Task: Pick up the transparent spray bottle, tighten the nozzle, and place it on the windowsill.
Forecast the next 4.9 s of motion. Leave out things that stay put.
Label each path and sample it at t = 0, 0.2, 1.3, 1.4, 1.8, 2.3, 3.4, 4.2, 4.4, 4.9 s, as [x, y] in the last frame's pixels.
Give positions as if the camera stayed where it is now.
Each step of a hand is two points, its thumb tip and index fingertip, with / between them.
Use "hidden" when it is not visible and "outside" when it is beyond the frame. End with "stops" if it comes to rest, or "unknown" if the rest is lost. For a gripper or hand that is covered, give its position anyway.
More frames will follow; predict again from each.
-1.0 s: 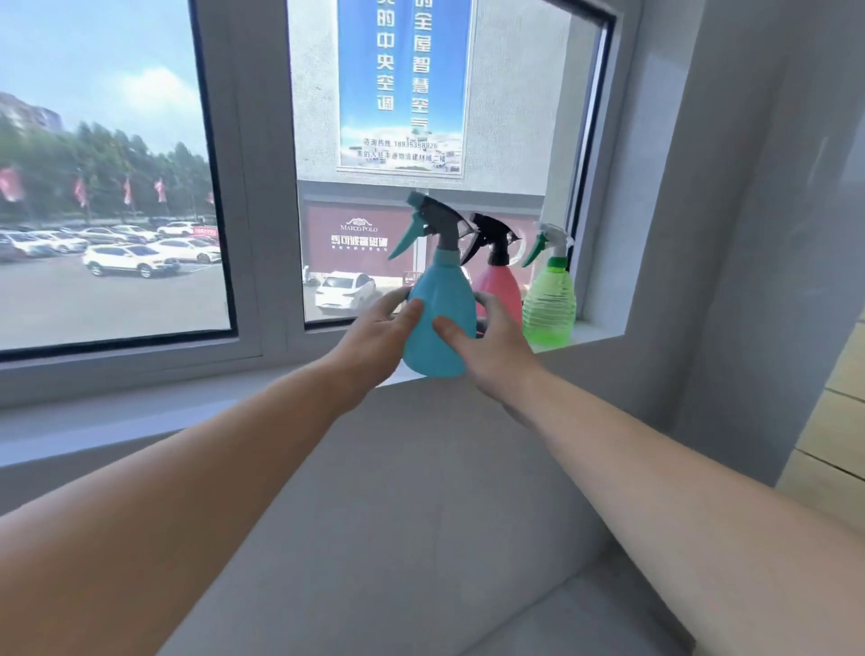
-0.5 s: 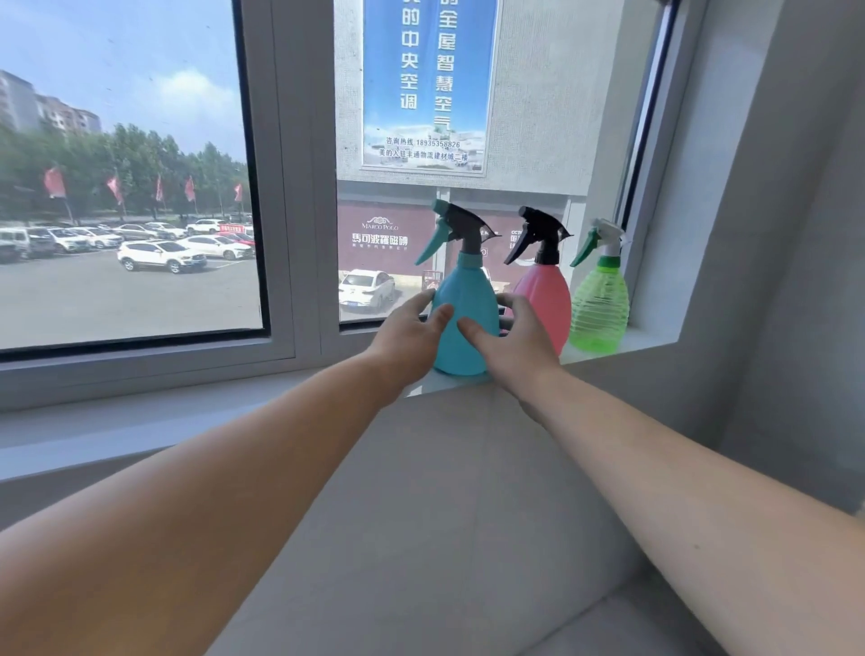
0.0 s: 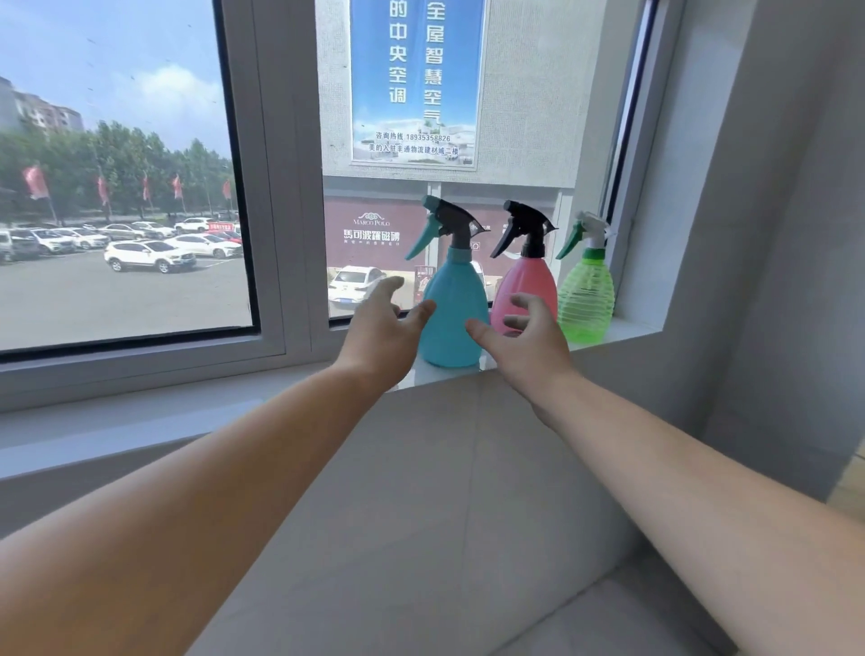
left hand: [430, 297]/[404, 277] [464, 346]/[447, 331] outside outside outside outside outside outside outside outside
right hand: [467, 317]/[506, 294] [521, 380]/[536, 374] outside outside outside outside outside outside outside outside

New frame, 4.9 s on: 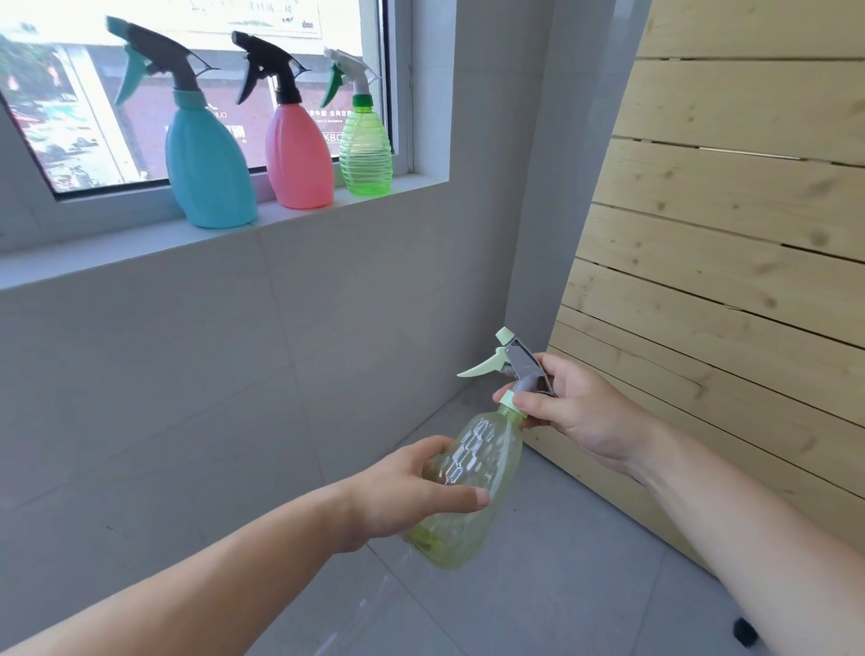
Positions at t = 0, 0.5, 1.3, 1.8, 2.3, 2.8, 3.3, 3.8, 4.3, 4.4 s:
transparent yellowish spray bottle: [469, 487] [470, 486] [468, 489] [465, 482] [466, 469] [472, 442] [475, 448] [438, 369] [203, 195] [145, 166]
gray and pale green spray nozzle with tube: [522, 363] [526, 364] [524, 368] [522, 364] [512, 349] [532, 323] [524, 321] [440, 239] [140, 13] outside
left hand: [484, 495]/[474, 460] [496, 494]/[476, 459] [491, 498]/[475, 467] [489, 492]/[475, 460] [485, 484]/[472, 446] [473, 437]/[475, 422] [486, 445]/[477, 447] [421, 357]/[433, 359] [175, 206]/[183, 186] [107, 171]/[120, 154]
right hand: [509, 399]/[503, 379] [503, 393]/[503, 378] [492, 393]/[497, 381] [500, 398]/[497, 382] [502, 381]/[494, 374] [522, 357]/[514, 349] [514, 352]/[511, 347] [462, 382]/[453, 358] [210, 208]/[210, 161] [134, 172]/[159, 129]

